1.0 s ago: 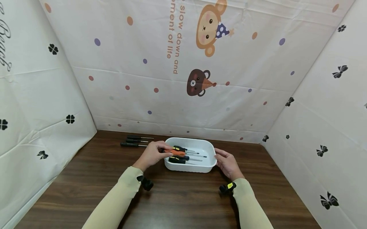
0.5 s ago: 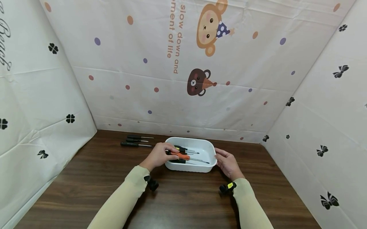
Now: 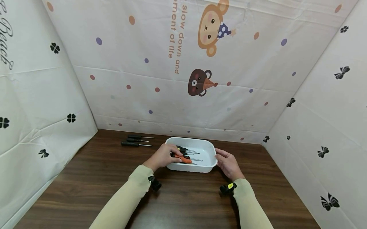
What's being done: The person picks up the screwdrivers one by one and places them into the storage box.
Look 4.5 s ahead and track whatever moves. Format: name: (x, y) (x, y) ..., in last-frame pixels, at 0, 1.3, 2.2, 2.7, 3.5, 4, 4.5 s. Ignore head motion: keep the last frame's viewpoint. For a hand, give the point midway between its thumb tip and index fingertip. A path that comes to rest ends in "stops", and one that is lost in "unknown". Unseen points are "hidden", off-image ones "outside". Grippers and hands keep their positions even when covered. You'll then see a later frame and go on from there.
orange-handled screwdriver: (188, 161) (181, 162) stops
left hand: (183, 161) (179, 164) (178, 156) (167, 148) (139, 140) (132, 141) (131, 144)

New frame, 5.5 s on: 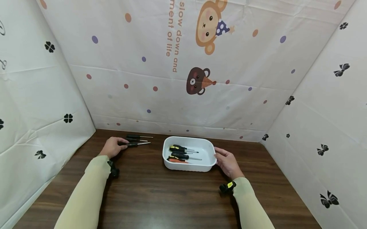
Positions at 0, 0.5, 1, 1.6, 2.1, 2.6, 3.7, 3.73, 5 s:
black screwdriver: (135, 144) (135, 144) (139, 142) (148, 139) (154, 140) (162, 141) (180, 145) (181, 146) (185, 157)
left hand: (127, 146) (127, 144) (130, 143) (139, 141) (146, 141) (153, 142) (173, 147) (173, 147) (181, 154)

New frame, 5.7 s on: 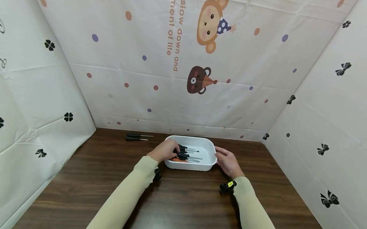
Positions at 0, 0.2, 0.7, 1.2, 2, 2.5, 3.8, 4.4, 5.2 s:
short black screwdriver: (136, 139) (136, 139) (136, 139) (136, 139) (136, 139) (138, 139) (136, 139) (138, 138) (148, 139)
left hand: (179, 155) (179, 156) (178, 153) (166, 142) (141, 138) (134, 139) (131, 140) (132, 140) (142, 141)

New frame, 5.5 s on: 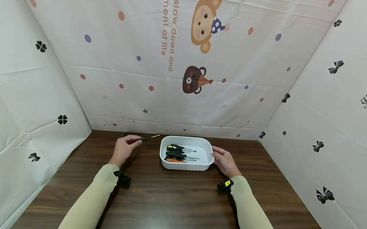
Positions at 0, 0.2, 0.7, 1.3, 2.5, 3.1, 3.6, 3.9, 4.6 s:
short black screwdriver: (147, 138) (151, 138) (158, 138) (170, 140) (180, 147) (179, 151) stops
left hand: (141, 140) (144, 139) (153, 140) (164, 142) (175, 148) (175, 150) (174, 152) (174, 152) (174, 149)

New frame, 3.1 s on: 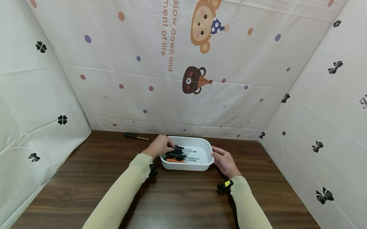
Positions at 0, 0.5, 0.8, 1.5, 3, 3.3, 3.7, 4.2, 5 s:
left hand: (175, 150) (174, 152) (174, 152) (174, 149) (136, 136) (134, 136) (132, 137) (132, 137) (131, 140)

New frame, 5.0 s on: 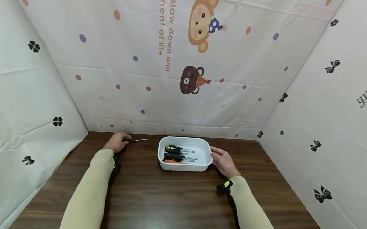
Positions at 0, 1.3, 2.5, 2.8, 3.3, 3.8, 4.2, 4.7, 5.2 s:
thin black screwdriver: (135, 141) (140, 135) (164, 141) (170, 143) (178, 144) (178, 147) stops
left hand: (129, 141) (132, 136) (158, 141) (164, 142) (171, 143) (174, 146) (175, 149) stops

